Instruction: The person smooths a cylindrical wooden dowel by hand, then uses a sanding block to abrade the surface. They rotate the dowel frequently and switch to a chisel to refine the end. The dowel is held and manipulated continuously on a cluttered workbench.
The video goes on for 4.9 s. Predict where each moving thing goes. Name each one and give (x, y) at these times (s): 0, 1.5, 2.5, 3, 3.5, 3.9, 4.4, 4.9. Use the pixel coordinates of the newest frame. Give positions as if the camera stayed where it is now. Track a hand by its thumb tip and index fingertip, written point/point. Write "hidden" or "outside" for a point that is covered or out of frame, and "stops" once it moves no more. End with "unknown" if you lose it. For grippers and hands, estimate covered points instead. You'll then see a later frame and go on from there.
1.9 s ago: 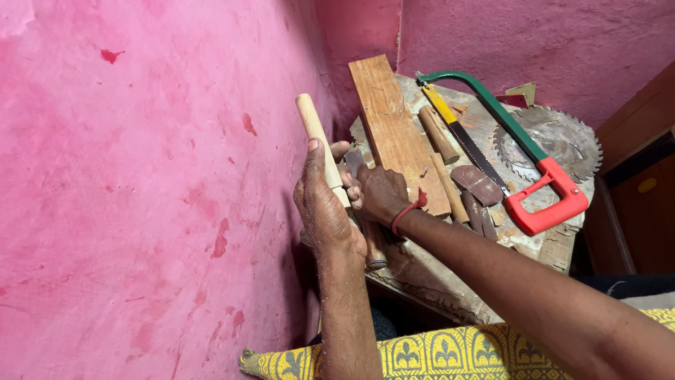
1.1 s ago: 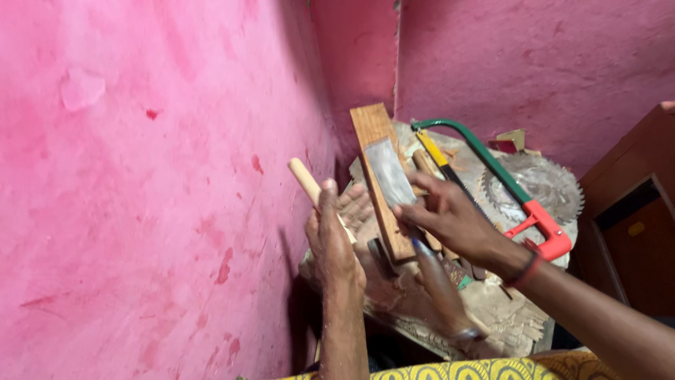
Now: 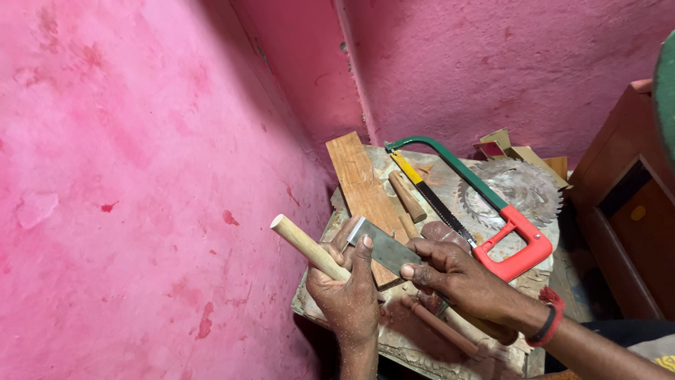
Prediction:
pale wooden dowel: (317, 255) (315, 236) (309, 238) (311, 239) (313, 239) (306, 244) (301, 260) (308, 239)
chisel with wooden handle: (435, 283) (396, 318) (397, 320) (400, 320) (402, 317) (400, 320) (402, 324) (402, 316)
left hand: (364, 239)/(341, 253) (300, 227)/(328, 251) (300, 236)/(333, 246) (301, 238)/(333, 249) (303, 234)/(332, 249) (299, 247)/(330, 252) (295, 271)/(335, 245) (295, 243)/(332, 250)
right hand: (402, 270)/(394, 277) (391, 329)/(364, 292) (388, 329)/(361, 291) (389, 327)/(361, 295) (389, 329)/(359, 291) (386, 330)/(359, 299) (387, 332)/(360, 298) (389, 333)/(359, 289)

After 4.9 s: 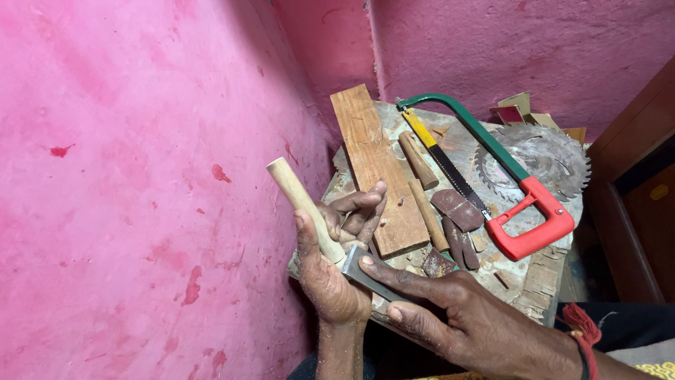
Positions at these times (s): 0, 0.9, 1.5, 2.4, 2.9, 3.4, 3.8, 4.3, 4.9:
pale wooden dowel: (308, 214) (308, 221) (310, 218) (400, 227) (426, 245) (397, 250) (385, 241) (386, 230) (394, 234)
chisel with wooden handle: (407, 300) (406, 308) (403, 306) (480, 261) (505, 244) (496, 253) (468, 295) (473, 292) (483, 293)
left hand: (293, 219)/(333, 228) (279, 213)/(323, 237) (282, 211)/(323, 235) (416, 231)/(409, 211) (424, 233)/(438, 227) (389, 217)/(415, 211) (373, 212)/(385, 191) (379, 211)/(382, 178) (390, 214)/(390, 182)
right hand: (392, 317)/(361, 269) (391, 319)/(363, 271) (388, 318)/(362, 271) (459, 191)/(446, 213) (464, 199)/(451, 209) (461, 193)/(438, 215) (434, 233)/(419, 269) (439, 232)/(431, 275) (442, 230)/(440, 277)

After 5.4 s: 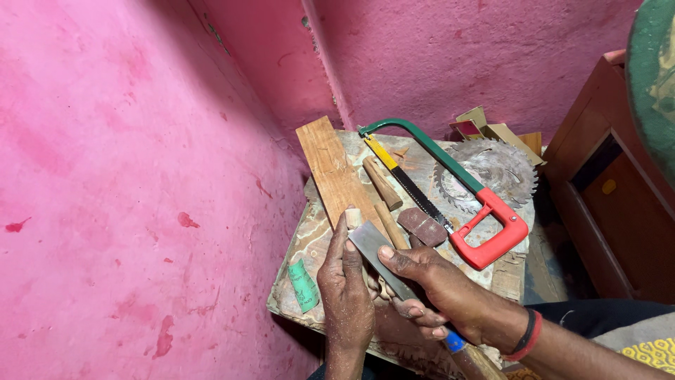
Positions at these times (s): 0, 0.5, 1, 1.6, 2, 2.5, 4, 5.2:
pale wooden dowel: (359, 255) (363, 273) (355, 259) (354, 263) (352, 265) (334, 273) (336, 269) (359, 272)
chisel with wooden handle: (426, 312) (433, 301) (438, 307) (436, 302) (438, 299) (436, 298) (435, 298) (438, 282)
left hand: (351, 239)/(348, 211) (349, 244)/(354, 222) (346, 239)/(348, 211) (339, 239)/(350, 215) (339, 239)/(343, 214) (328, 236)/(343, 245) (334, 239)/(332, 221) (367, 252)/(365, 243)
right hand: (385, 248)/(394, 291) (390, 240)/(384, 278) (395, 249)/(393, 298) (384, 252)/(388, 290) (394, 243)/(389, 279) (395, 234)/(385, 261) (391, 234)/(397, 265) (386, 227)/(412, 255)

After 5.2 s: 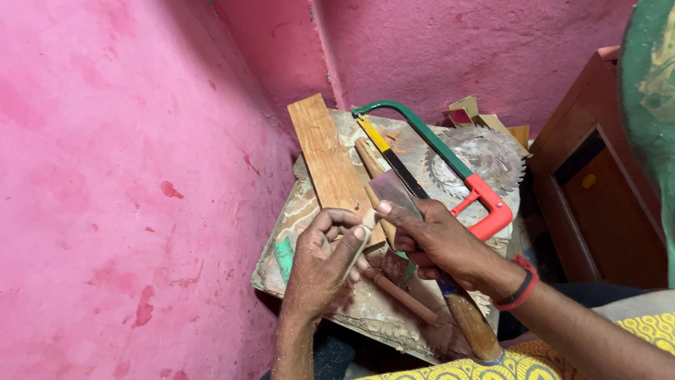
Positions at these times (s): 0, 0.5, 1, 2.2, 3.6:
pale wooden dowel: (353, 250) (366, 237) (353, 203) (289, 209) (279, 214)
chisel with wooden handle: (433, 264) (441, 245) (424, 269) (378, 301) (375, 300)
left hand: (363, 230)/(361, 222) (363, 238)/(369, 224) (355, 211)/(362, 199) (282, 209)/(291, 171) (267, 222)/(272, 190)
right hand: (384, 205)/(408, 236) (403, 193)/(415, 224) (404, 198)/(396, 208) (350, 299)/(332, 255) (346, 298)/(330, 264)

